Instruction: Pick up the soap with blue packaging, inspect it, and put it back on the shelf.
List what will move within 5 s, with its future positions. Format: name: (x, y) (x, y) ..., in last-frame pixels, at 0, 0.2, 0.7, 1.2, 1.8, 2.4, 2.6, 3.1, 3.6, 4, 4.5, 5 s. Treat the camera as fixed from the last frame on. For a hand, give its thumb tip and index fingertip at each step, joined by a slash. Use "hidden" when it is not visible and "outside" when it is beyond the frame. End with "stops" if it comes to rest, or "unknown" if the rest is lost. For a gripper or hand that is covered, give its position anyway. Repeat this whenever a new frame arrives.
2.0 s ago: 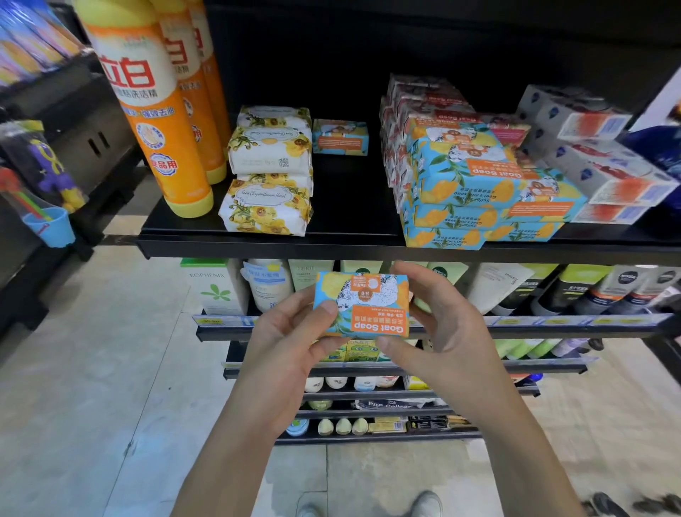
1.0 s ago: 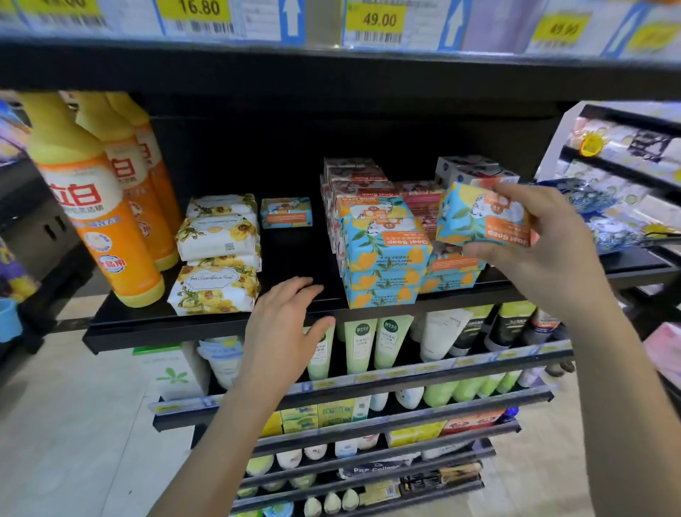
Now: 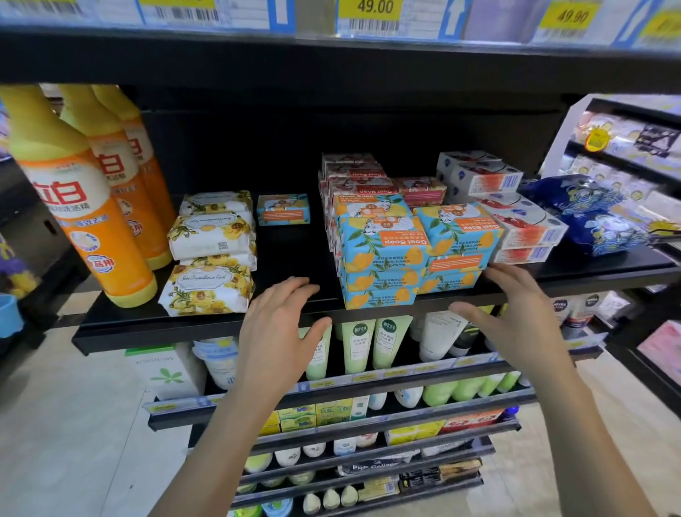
blue and orange Goat Soap box: (283, 209) (283, 209) (283, 209) (286, 209) (290, 192) (274, 291) (302, 334) (308, 345) (311, 356) (313, 363) (315, 370) (306, 369)
left hand: (324, 320)/(313, 287) (326, 297)/(318, 270) (295, 209)/(297, 180) (279, 224)/(278, 194) (284, 201)/(278, 160) (284, 328)/(259, 258) (297, 377)/(287, 303) (290, 367)/(267, 309) (293, 371)/(282, 336) (267, 361)/(297, 357) (285, 383)/(282, 351) (275, 383)/(267, 339)
right hand: (453, 309)/(482, 270) (449, 310)/(481, 281) (449, 313)/(481, 281) (448, 310)/(481, 278) (448, 310)/(480, 278) (397, 350)/(398, 333) (338, 352)/(339, 318) (327, 342)/(335, 324) (326, 364)/(332, 328) (339, 393)/(341, 340) (340, 362)/(336, 342) (328, 384)/(329, 330)

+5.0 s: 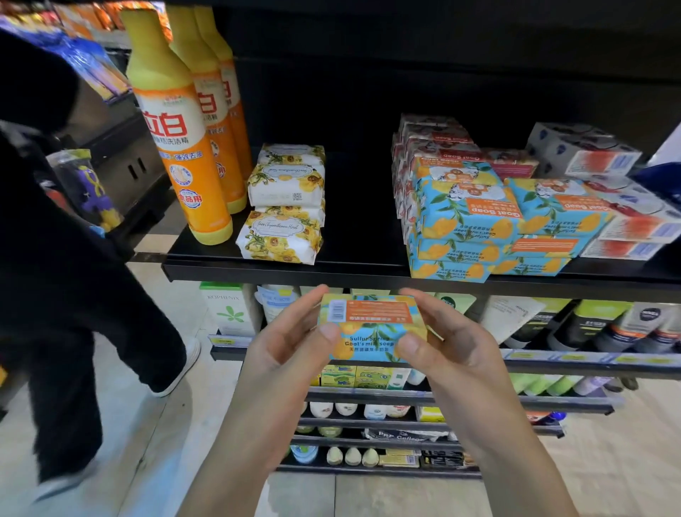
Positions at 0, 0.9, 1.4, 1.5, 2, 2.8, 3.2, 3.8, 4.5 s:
blue and orange Goat Soap box: (371, 327) (351, 320) (353, 320) (353, 320) (352, 323) (353, 324) (356, 319) (372, 306) (364, 259)
left hand: (341, 335)/(334, 293) (318, 333)/(321, 299) (331, 324)/(323, 291) (321, 321)/(331, 300) (317, 333)/(322, 307) (325, 321)/(315, 292) (327, 332)/(316, 281) (374, 348)/(361, 269) (367, 289)/(345, 221)
right hand: (397, 345)/(396, 294) (379, 323)/(376, 290) (377, 333)/(383, 288) (374, 337)/(386, 289) (387, 328)/(383, 291) (376, 365)/(386, 294) (377, 329)/(390, 286) (415, 308)/(411, 281) (473, 296)/(498, 279)

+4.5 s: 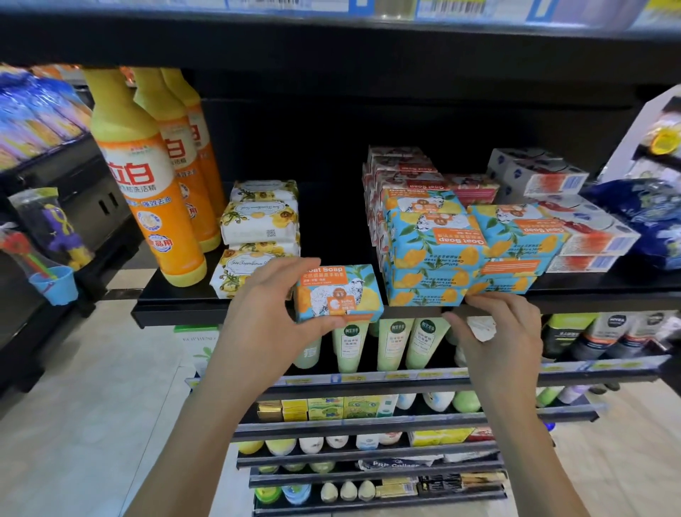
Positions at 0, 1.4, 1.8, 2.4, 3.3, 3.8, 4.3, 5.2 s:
blue and orange Goat Soap box: (519, 230) (519, 230) (519, 230) (520, 230) (538, 228) (380, 312) (426, 319) (420, 341)
blue and orange Goat Soap box: (339, 293) (347, 241) (338, 228) stops
blue and orange Goat Soap box: (437, 240) (437, 240) (437, 240) (440, 239) (400, 226) (252, 272) (324, 276) (345, 272)
left hand: (345, 323)/(319, 256) (339, 239)/(338, 220) (408, 245)/(389, 201) (434, 265)/(402, 206) (395, 266)/(357, 206) (249, 312)/(206, 255) (321, 300)/(288, 240) (335, 295)/(320, 270)
right hand: (450, 318)/(472, 300) (452, 322)/(471, 304) (456, 324)/(466, 305) (521, 254)/(557, 202) (527, 253)/(571, 190) (363, 363)/(408, 260) (395, 369)/(450, 277) (370, 449)/(391, 362)

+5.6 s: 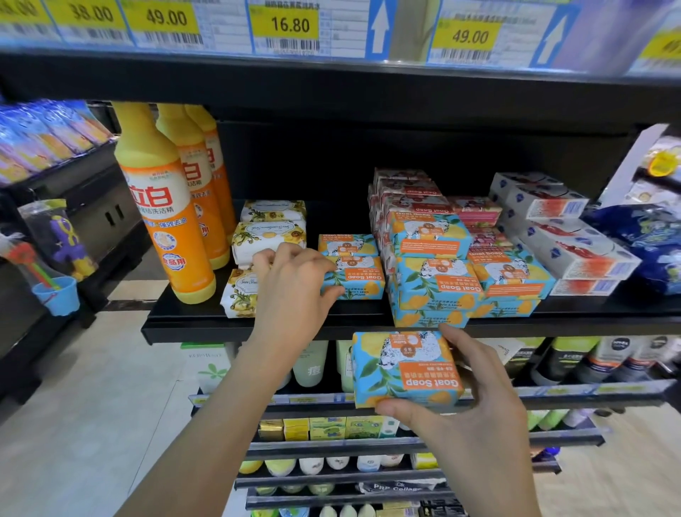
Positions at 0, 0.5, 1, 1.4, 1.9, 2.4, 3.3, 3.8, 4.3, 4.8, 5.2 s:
blue and orange Goat Soap box: (406, 369) (366, 355) (343, 330) (344, 323) (347, 306) (354, 290) stops
blue and orange Goat Soap box: (352, 277) (348, 255) stops
blue and orange Goat Soap box: (429, 235) (429, 235) (429, 235) (429, 235) (429, 235) (429, 235) (433, 230) (487, 229) (487, 226) (438, 279) (354, 338)
blue and orange Goat Soap box: (438, 284) (438, 284) (438, 284) (438, 284) (438, 284) (438, 284) (438, 284) (437, 284) (435, 282) (304, 296) (244, 324)
left hand: (339, 296)/(327, 271) (247, 345)/(221, 312) (242, 340)/(215, 316) (242, 341)/(215, 317) (243, 342)/(215, 318) (243, 347)/(215, 320) (414, 308)/(395, 256) (438, 300)/(401, 245) (437, 308)/(402, 256) (307, 335)/(262, 280) (242, 366)/(198, 315)
right hand: (381, 440)/(429, 333) (341, 394)/(397, 313) (321, 350)/(388, 294) (331, 345)/(373, 319) (372, 320)/(395, 336) (414, 287)/(442, 279) (428, 248)/(466, 193) (479, 248)/(523, 194) (484, 248)/(518, 195) (436, 317)/(459, 250) (349, 368)/(376, 305)

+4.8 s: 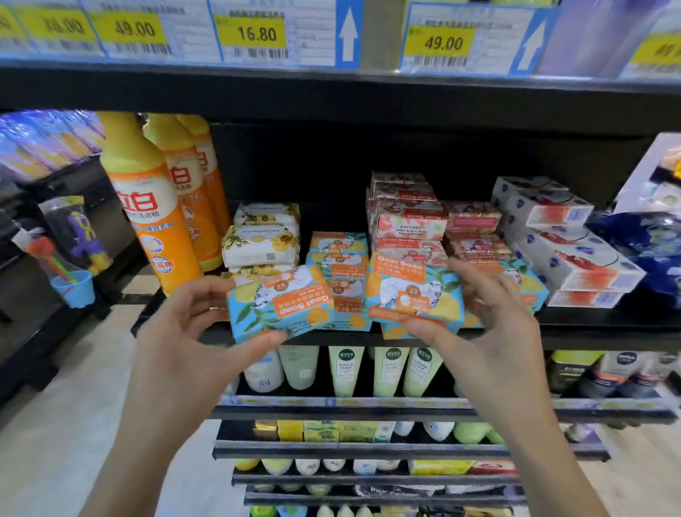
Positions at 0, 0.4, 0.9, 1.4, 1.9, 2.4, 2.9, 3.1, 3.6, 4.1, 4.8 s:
blue and orange Goat Soap box: (415, 291) (332, 347) (330, 337) (337, 307) stops
blue and orange Goat Soap box: (280, 305) (221, 331) (219, 339) (233, 345) (280, 317) (340, 206) stops
blue and orange Goat Soap box: (402, 329) (402, 329) (402, 329) (402, 329) (402, 329) (402, 329) (402, 329) (402, 329) (402, 329) (402, 329) (426, 313)
blue and orange Goat Soap box: (519, 286) (519, 286) (519, 286) (519, 286) (519, 286) (519, 286) (519, 286) (519, 286) (519, 286) (503, 282) (515, 278)
left hand: (279, 345)/(239, 287) (217, 372)/(176, 320) (212, 382)/(182, 325) (223, 392)/(196, 331) (280, 356)/(244, 296) (342, 213)/(319, 171) (339, 218)/(324, 194) (340, 224)/(320, 203) (341, 230)/(334, 208) (416, 330)/(389, 290) (424, 351)/(393, 293)
right hand: (412, 330)/(441, 261) (328, 377)/(360, 313) (326, 363)/(360, 320) (339, 327)/(380, 322) (381, 326)/(403, 296) (383, 343)/(397, 316) (389, 348)/(397, 316) (391, 349)/(396, 316) (470, 301)/(481, 266) (493, 310)/(499, 248) (505, 307)/(520, 254)

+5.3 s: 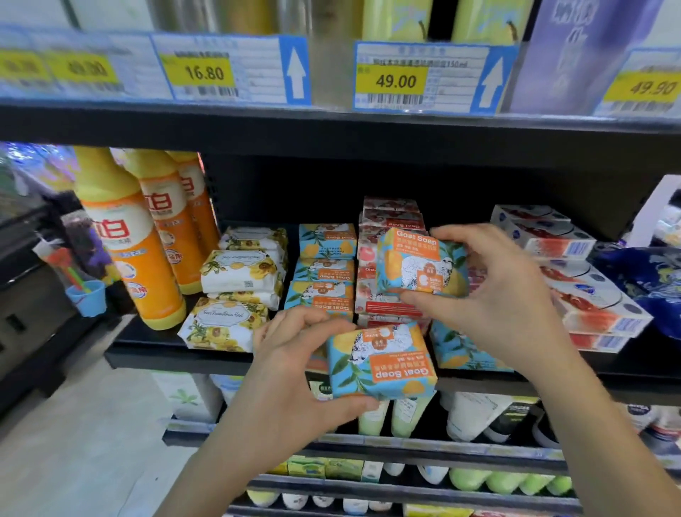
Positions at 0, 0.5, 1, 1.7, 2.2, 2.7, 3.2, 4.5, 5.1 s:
blue and orange Goat Soap box: (381, 361) (267, 366) (239, 360) (288, 319) (307, 287) stops
blue and orange Goat Soap box: (421, 264) (311, 246) (308, 259) (314, 255) stops
blue and orange Goat Soap box: (460, 349) (460, 349) (460, 349) (460, 349) (460, 349) (458, 344) (468, 361) (310, 331) (298, 327)
left hand: (377, 411)/(362, 333) (264, 423)/(256, 336) (235, 417)/(234, 333) (250, 373)/(248, 291) (242, 353)/(240, 311) stops
right hand: (402, 301)/(429, 233) (286, 261)/(311, 226) (287, 263)/(301, 230) (287, 344)/(298, 273) (307, 302)/(320, 252) (428, 337)/(486, 306) (432, 373)/(512, 341) (330, 359)/(357, 320) (312, 348)/(347, 313)

